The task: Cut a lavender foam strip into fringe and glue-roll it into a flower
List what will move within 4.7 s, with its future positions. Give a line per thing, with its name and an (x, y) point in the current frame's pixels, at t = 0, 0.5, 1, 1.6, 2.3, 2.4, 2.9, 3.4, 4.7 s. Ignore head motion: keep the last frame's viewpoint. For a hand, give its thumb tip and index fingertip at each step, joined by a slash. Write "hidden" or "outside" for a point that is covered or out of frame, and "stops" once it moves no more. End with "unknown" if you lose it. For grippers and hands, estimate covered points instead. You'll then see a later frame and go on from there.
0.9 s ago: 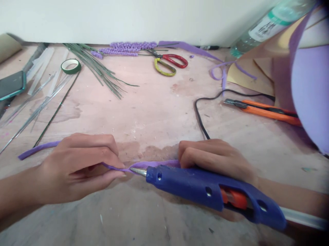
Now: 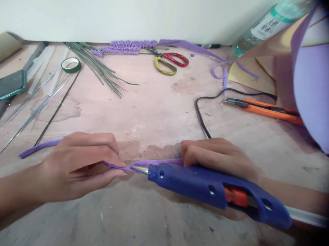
blue hot glue gun: (213, 191) (214, 189) (217, 188) (221, 188) (220, 188) (218, 187) (199, 94) (199, 86) (199, 86)
long lavender foam strip: (127, 168) (128, 168) (127, 168) (128, 167) (128, 167) (128, 167) (129, 172) (129, 169) (132, 179)
left hand: (121, 168)/(126, 172) (121, 167)/(126, 171) (120, 167)/(126, 172) (122, 166)/(124, 171) (123, 164)/(125, 168) (124, 166)/(126, 169) (126, 172)/(128, 173) (120, 170)/(114, 186) (134, 180)/(127, 184)
right hand: (182, 189)/(197, 180) (191, 183)/(199, 178) (200, 190)/(200, 178) (195, 178)/(203, 177) (197, 188)/(203, 179) (201, 188)/(202, 177) (200, 103)/(191, 93) (136, 179)/(131, 151) (141, 180)/(142, 184)

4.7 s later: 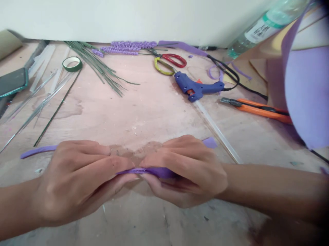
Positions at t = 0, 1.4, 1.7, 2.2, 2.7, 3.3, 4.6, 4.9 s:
long lavender foam strip: (134, 171) (138, 178) (138, 177) (135, 170) (137, 172) (133, 169) (136, 172) (138, 172)
left hand: (136, 172)/(129, 176) (134, 173)/(125, 182) (130, 171)/(123, 185) (119, 171)/(120, 178) (125, 169)/(122, 183) (122, 168)/(118, 185) (121, 170)/(125, 181) (122, 171)/(137, 167)
right hand: (142, 172)/(143, 176) (147, 178)/(143, 181) (146, 178)/(145, 179) (195, 96)/(192, 107) (149, 160)/(138, 127) (137, 170)/(139, 176) (175, 103)/(191, 128) (151, 122)/(152, 116)

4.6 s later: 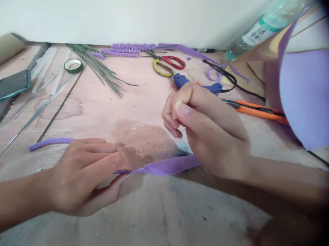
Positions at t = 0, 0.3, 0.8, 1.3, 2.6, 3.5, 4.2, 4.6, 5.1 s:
blue hot glue gun: (191, 84) (191, 84) (191, 84) (191, 84) (191, 84) (191, 84) (217, 76) (229, 118) (230, 173)
long lavender foam strip: (135, 171) (137, 171) (133, 184) (133, 199) (132, 171) (131, 177) (131, 171) (130, 166) (130, 164)
left hand: (121, 169)/(124, 179) (121, 170)/(136, 167) (126, 176)/(146, 147) (129, 186)/(154, 160) (125, 172)/(123, 178) (128, 176)/(126, 180) (128, 167)/(122, 178) (131, 163)/(122, 170) (127, 166)/(124, 169)
right hand: (172, 105)/(188, 128) (150, 122)/(150, 116) (160, 105)/(176, 129) (151, 160)/(143, 154) (143, 168)/(143, 177) (191, 73)/(181, 75) (200, 97)/(190, 88) (185, 136)/(181, 137) (201, 171)/(188, 161)

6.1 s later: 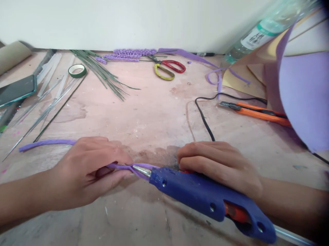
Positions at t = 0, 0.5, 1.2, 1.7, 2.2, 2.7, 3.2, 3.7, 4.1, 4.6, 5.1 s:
blue hot glue gun: (212, 200) (209, 202) (211, 204) (211, 204) (212, 204) (211, 204) (211, 201) (213, 200) (214, 198) (218, 197) (218, 195)
left hand: (132, 166)/(133, 171) (132, 167)/(133, 170) (133, 170)/(125, 174) (134, 169)/(126, 173) (136, 167)/(125, 173) (138, 169)/(124, 172) (135, 169)/(123, 172) (128, 163)/(125, 169) (126, 161)/(127, 169) (129, 159)/(126, 167) (127, 161)/(127, 166)
right hand: (187, 170)/(179, 172) (186, 173)/(178, 172) (189, 172)/(181, 173) (187, 172)/(182, 175) (188, 171)/(185, 176) (188, 171)/(187, 177) (188, 170)/(186, 175) (189, 170)/(187, 174) (189, 169)/(187, 173) (192, 167)/(190, 174) (193, 167)/(191, 172)

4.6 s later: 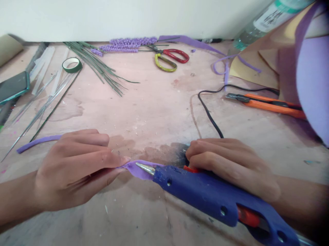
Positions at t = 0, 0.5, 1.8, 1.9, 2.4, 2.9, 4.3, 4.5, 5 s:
blue hot glue gun: (224, 200) (224, 198) (210, 77) stops
long lavender foam strip: (127, 165) (128, 165) (133, 173) (133, 174) (135, 180) (134, 179) (137, 181) (137, 184) (137, 187)
left hand: (127, 160)/(124, 167) (124, 161)/(124, 166) (125, 174)/(123, 180) (126, 175)/(125, 180) (105, 183)/(123, 178) (116, 174)/(122, 172) (114, 186)/(126, 184) (114, 185)/(126, 180) (125, 182)/(133, 186)
right hand: (195, 166)/(193, 172) (196, 166)/(194, 170) (135, 189)/(137, 170) (140, 186)/(145, 176) (144, 180)/(143, 178) (150, 175)/(147, 180) (143, 193)/(137, 184) (143, 185)/(139, 188) (141, 193)/(142, 183)

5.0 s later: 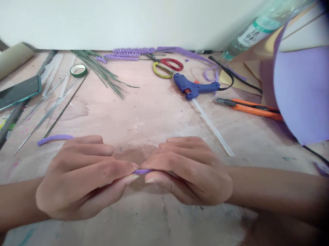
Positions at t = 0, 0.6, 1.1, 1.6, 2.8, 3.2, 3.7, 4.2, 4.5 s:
long lavender foam strip: (139, 172) (138, 170) (137, 169) (135, 164) (135, 169) (135, 163) (136, 165) (136, 168) (135, 161)
left hand: (128, 167)/(135, 171) (124, 168)/(131, 172) (128, 165)/(129, 169) (124, 161)/(124, 171) (134, 162)/(131, 167) (135, 160)/(132, 161) (139, 164)/(132, 168) (135, 165)/(131, 176) (134, 158)/(133, 167)
right hand: (142, 176)/(142, 170) (144, 168)/(146, 170) (143, 167)/(144, 171) (175, 100)/(187, 132) (173, 78)/(169, 97) (178, 106)/(166, 98) (186, 146)/(186, 155) (192, 85)/(181, 78) (204, 90)/(194, 82)

